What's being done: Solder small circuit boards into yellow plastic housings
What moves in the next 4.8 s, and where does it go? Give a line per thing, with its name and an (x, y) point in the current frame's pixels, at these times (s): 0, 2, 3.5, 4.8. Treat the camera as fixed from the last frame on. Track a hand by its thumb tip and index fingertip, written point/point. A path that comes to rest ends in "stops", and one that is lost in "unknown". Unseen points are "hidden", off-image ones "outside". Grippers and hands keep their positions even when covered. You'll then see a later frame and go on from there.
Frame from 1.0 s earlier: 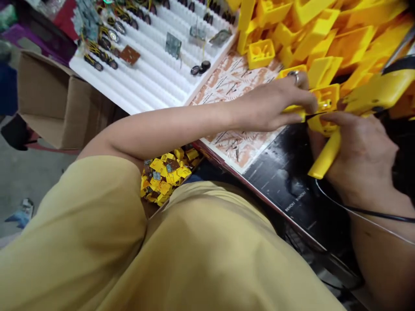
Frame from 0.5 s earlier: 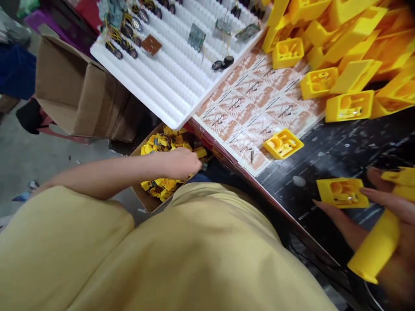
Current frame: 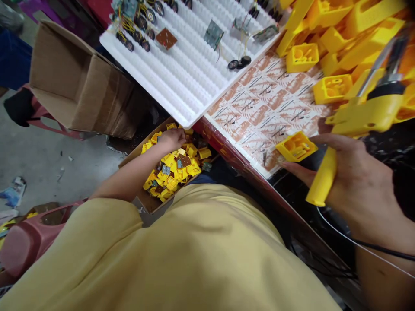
yellow soldering gun: (360, 119) (338, 148) (361, 151) outside
yellow plastic housing: (296, 147) (308, 160) (308, 160) (323, 171)
small green circuit board with speaker: (266, 35) (266, 35) outside (281, 158)
left hand: (183, 141)/(182, 139) (181, 127)/(183, 123) outside (299, 152)/(296, 153)
right hand: (283, 164)/(313, 137) (285, 170)/(312, 139) (305, 172)/(326, 153) (320, 186)/(366, 164)

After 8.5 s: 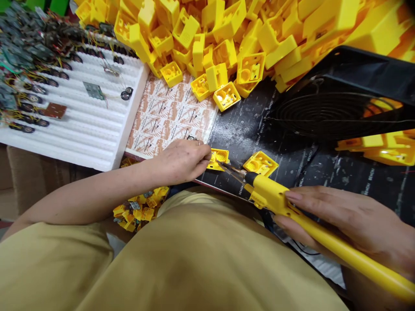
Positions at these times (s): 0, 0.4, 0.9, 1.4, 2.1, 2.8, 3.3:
yellow soldering gun: (272, 195) (261, 193) (282, 175) (301, 159) (274, 157) (278, 150) (281, 137)
yellow plastic housing: (261, 165) (261, 165) (261, 165) (260, 166) (251, 168) (254, 168) (244, 164)
yellow plastic housing: (226, 96) (226, 96) (226, 96) (226, 96) (226, 96) (208, 147) (228, 159)
left hand: (205, 160)/(204, 162) (204, 161)/(202, 161) (206, 160)/(201, 161) (203, 155)/(200, 156) (188, 145)/(200, 138) (194, 140)/(211, 124) (206, 155)/(210, 127)
right hand: (276, 210)/(282, 195) (269, 210)/(275, 207) unknown

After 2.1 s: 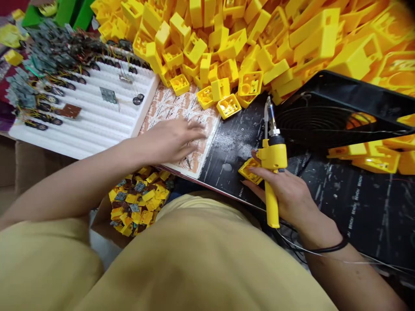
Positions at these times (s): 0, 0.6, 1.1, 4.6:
yellow soldering gun: (272, 161) (276, 154) (278, 142) (295, 174)
yellow plastic housing: (228, 106) (211, 151) (228, 164) (228, 164)
small green circuit board with speaker: (126, 78) (126, 78) (126, 78) (207, 162)
left hand: (194, 146)/(205, 141) (199, 143)/(215, 129) (210, 156)/(214, 132) (207, 158)/(214, 155)
right hand: (249, 181)/(249, 170) (250, 185)/(251, 166) (243, 175)/(257, 151) (278, 193)/(305, 166)

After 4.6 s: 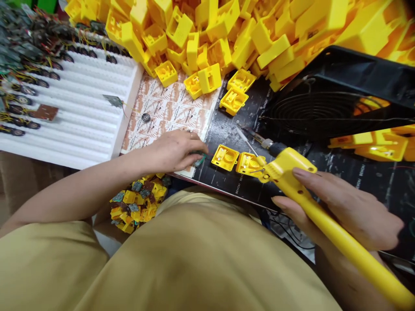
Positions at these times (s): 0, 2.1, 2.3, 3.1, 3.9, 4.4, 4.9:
yellow soldering gun: (292, 173) hidden (285, 155) hidden hidden (285, 150) (259, 140)
yellow plastic housing: (251, 165) (251, 165) (251, 165) hidden hidden (253, 164) (227, 154)
small green circuit board with speaker: (113, 101) (113, 101) (115, 102) (118, 103) (120, 104) (120, 98) (191, 135)
left hand: (199, 156)/(207, 152) (215, 150)/(215, 149) (140, 121)/(152, 122) (109, 114)/(123, 111) (118, 107)/(126, 114) (117, 102)/(124, 92) (193, 126)/(196, 124)

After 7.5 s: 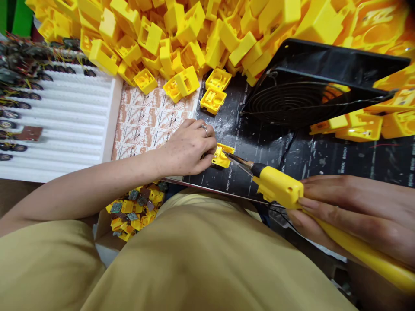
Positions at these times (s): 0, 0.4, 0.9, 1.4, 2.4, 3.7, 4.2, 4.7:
yellow soldering gun: (280, 187) (275, 185) hidden hidden (271, 178) (309, 179) (297, 163) (286, 148)
yellow plastic housing: (222, 155) (222, 155) (222, 155) (222, 155) (222, 155) (170, 182) hidden hidden
yellow plastic housing: (216, 157) (216, 157) (216, 157) hidden hidden (144, 187) hidden hidden
yellow plastic housing: (213, 100) (213, 100) (213, 100) (213, 100) (213, 100) (213, 100) (219, 99) (217, 168)
yellow plastic housing: (187, 81) (187, 81) (187, 81) (187, 81) (187, 81) (187, 81) (187, 77) (194, 167)
left hand: (211, 153)/(207, 154) (211, 153)/(206, 154) (210, 145)/(210, 147) (210, 148)/(208, 150) (210, 149)/(207, 151) (166, 192)/(180, 180) (229, 109)/(229, 79) (194, 186)/(209, 148)

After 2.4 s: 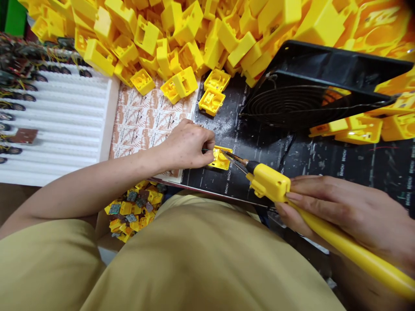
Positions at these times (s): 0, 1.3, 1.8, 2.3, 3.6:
yellow soldering gun: (271, 183) (310, 185) (298, 168) (287, 153) (219, 150)
yellow plastic housing: (220, 157) (168, 185) hidden hidden hidden
yellow plastic housing: (211, 101) (211, 101) (218, 100) (216, 171) (216, 171)
yellow plastic housing: (185, 81) (185, 81) (186, 78) (193, 170) (197, 163)
left hand: (209, 152)/(206, 153) (164, 196)/(179, 183) (229, 111)/(229, 80) (193, 189)/(208, 151) outside/(11, 109)
right hand: (281, 200)/(282, 205) (308, 201)/(333, 180) unknown

